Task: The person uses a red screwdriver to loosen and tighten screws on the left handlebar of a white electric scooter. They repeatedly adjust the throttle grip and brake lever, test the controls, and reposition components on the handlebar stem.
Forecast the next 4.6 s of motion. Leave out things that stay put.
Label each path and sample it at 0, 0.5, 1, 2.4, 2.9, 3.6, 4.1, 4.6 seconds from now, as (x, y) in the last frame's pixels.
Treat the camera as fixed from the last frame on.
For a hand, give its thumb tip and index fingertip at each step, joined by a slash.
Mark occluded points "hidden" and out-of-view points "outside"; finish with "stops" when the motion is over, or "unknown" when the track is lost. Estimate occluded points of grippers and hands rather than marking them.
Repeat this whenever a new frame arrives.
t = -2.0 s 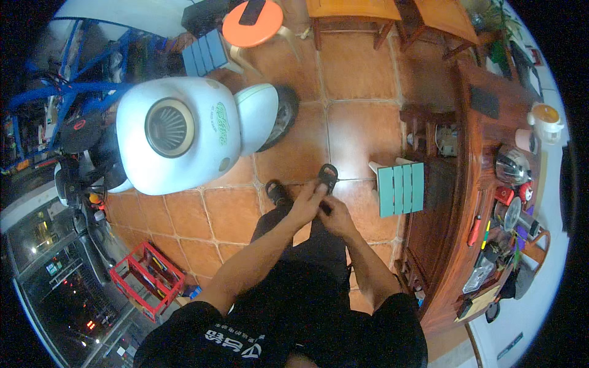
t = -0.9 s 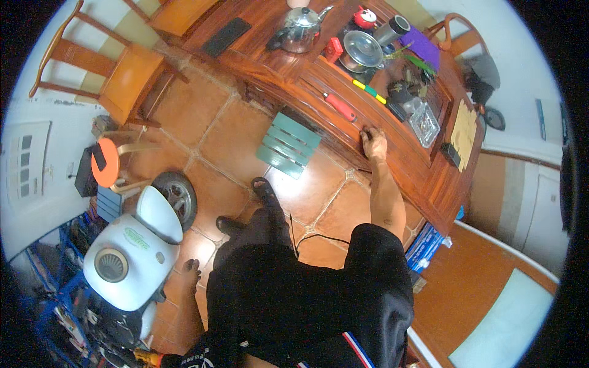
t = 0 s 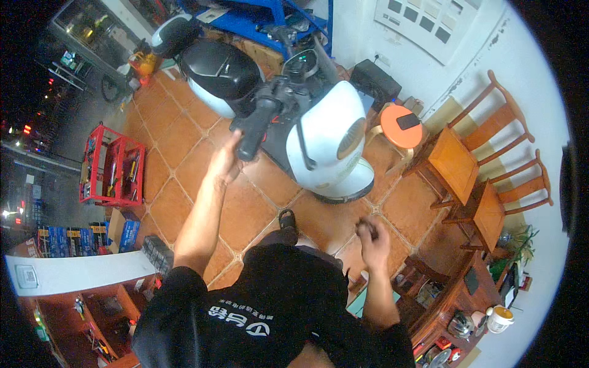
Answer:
black throttle grip with switch housing: (255, 132) (267, 135) (256, 130) (258, 129) (258, 124) stops
small black switch housing cover: hidden (290, 101) (281, 106) (287, 136) (332, 148) (329, 103) (330, 98) (330, 98)
left hand: (240, 132)/(253, 133) (275, 94)/(275, 87) (274, 98)/(271, 89) (264, 91)/(260, 83) (268, 97)/(266, 91) (265, 96)/(263, 93) (263, 91)/(262, 92) (262, 94)/(256, 91)
right hand: (362, 227)/(362, 220) (292, 117)/(286, 113) (282, 117)/(286, 108) (279, 151)/(292, 136) (327, 161)/(336, 146) (324, 112)/(338, 99) (292, 139)/(289, 133) (263, 135)/(266, 120)

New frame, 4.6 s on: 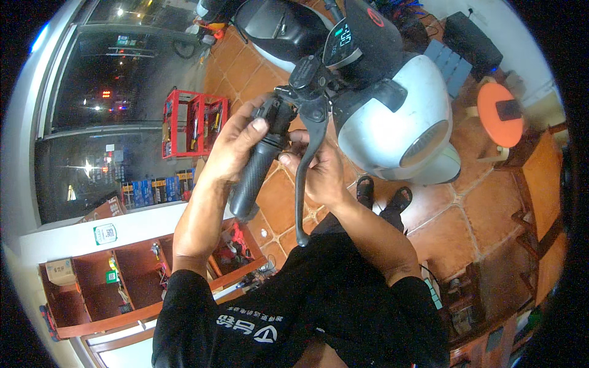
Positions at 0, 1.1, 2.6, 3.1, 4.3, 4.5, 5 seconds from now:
black throttle grip with switch housing: (260, 158) (262, 163) (247, 198) (243, 208) (299, 221) (302, 217) (308, 215)
left hand: (265, 119)/(273, 99) (256, 124)/(283, 114) (234, 165)/(274, 156) (231, 180)/(270, 167) (269, 207)/(295, 183) (275, 199)/(299, 176) (271, 190)/(300, 168)
right hand: (282, 161)/(288, 138) (306, 146)/(305, 143) (304, 151)/(297, 151) (298, 172)/(294, 163) (301, 169)/(299, 169) (314, 168)/(314, 167) (323, 169)/(324, 168)

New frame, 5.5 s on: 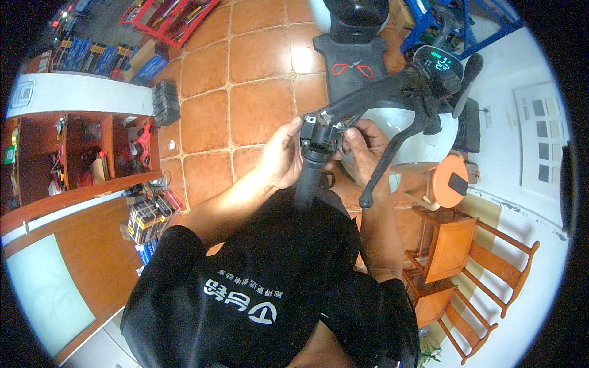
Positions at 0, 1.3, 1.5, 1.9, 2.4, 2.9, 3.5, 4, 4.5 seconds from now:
black throttle grip with switch housing: (313, 164) (301, 105) (302, 105) (310, 101) (311, 89) (304, 66) (303, 60) (301, 61) (301, 52)
left hand: (294, 114)/(333, 121) (311, 88)/(324, 81) (320, 91)/(331, 89) (330, 91)/(340, 89) (331, 81)/(348, 80) (335, 44)/(347, 63) (351, 32)/(356, 66) (363, 46)/(359, 66) (355, 33)/(357, 54)
right hand: (347, 129)/(347, 127) (274, 119)/(287, 119) (275, 111)/(288, 113) (280, 105)/(295, 107) (283, 91)/(298, 91) (273, 71)/(287, 74) (275, 65)/(297, 66) (278, 65)/(309, 68) (277, 56)/(309, 60)

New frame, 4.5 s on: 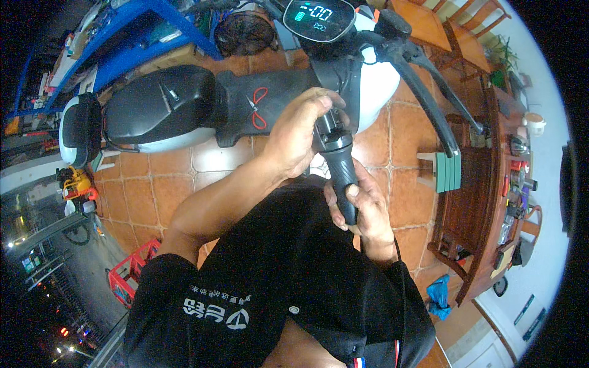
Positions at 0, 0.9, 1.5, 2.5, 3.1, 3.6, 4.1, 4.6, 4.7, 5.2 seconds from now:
black throttle grip with switch housing: (339, 161) (328, 147) (332, 147) (330, 132) (337, 126) (339, 132) (334, 136) (339, 135) stops
left hand: (323, 98)/(340, 102) (310, 90)/(325, 88) (319, 107)/(338, 94) (296, 64)/(313, 79) (304, 51)/(318, 79) (319, 66)/(329, 83) (315, 83)/(322, 87) (320, 84)/(325, 88) (318, 83)/(323, 86) (311, 76)/(321, 80)
right hand: (350, 187)/(334, 153) (332, 170)/(332, 141) (333, 174)/(339, 144) (344, 171)/(351, 135) (365, 152)/(358, 123) (364, 158)/(356, 125) (345, 164)/(349, 129) (351, 161)/(352, 129) (347, 160)/(355, 127) (352, 162)/(355, 131)

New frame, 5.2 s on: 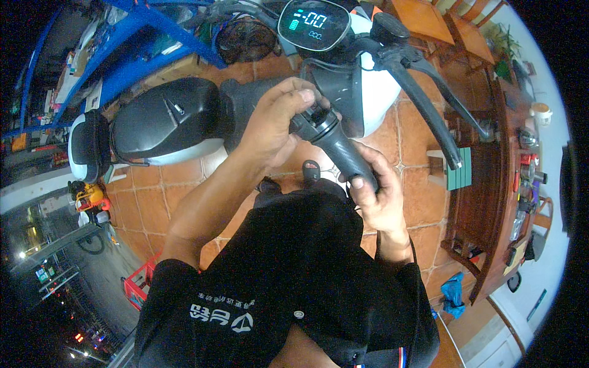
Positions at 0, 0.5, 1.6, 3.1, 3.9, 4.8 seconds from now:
black throttle grip with switch housing: (336, 147) (336, 147) (338, 144) (363, 120) (358, 134) (330, 146)
left hand: (306, 94)/(317, 95) (300, 97)/(314, 95) (304, 98)/(318, 92) (316, 65)/(332, 71) (346, 76)/(341, 70) (296, 100)/(317, 89)
right hand: (353, 177)/(355, 144) (355, 179)/(348, 148) (345, 178)/(356, 141) (409, 156)/(378, 132) (388, 152)/(357, 145) (337, 173)/(352, 144)

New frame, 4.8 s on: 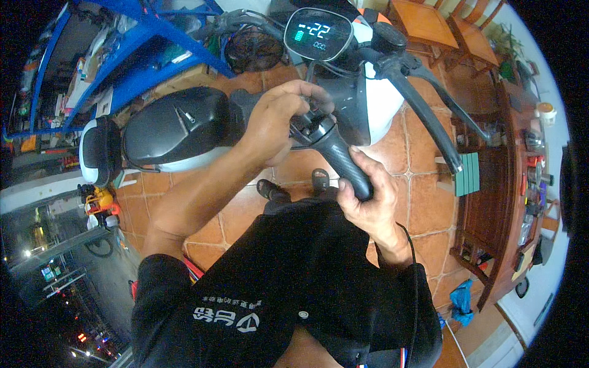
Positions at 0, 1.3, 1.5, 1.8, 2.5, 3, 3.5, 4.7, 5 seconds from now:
black throttle grip with switch housing: (334, 154) (326, 146) (333, 143) (338, 135) (307, 147) (311, 131) (359, 132) hidden hidden
left hand: (302, 109)/(322, 99) (287, 82)/(313, 84) (292, 78)/(318, 84) (302, 72)/(324, 76) (266, 115)/(281, 100) (246, 125)/(252, 123) (169, 138)/(175, 137) (93, 164)/(94, 163) (116, 189)/(115, 190)
right hand: (342, 180)/(355, 151) (338, 179)/(341, 142) (350, 169)/(343, 136) (370, 152)/(344, 131) (312, 175)/(323, 139) (296, 142)/(307, 130) (347, 131)/(361, 133) (107, 70)/(115, 60) (75, 96)/(76, 89)

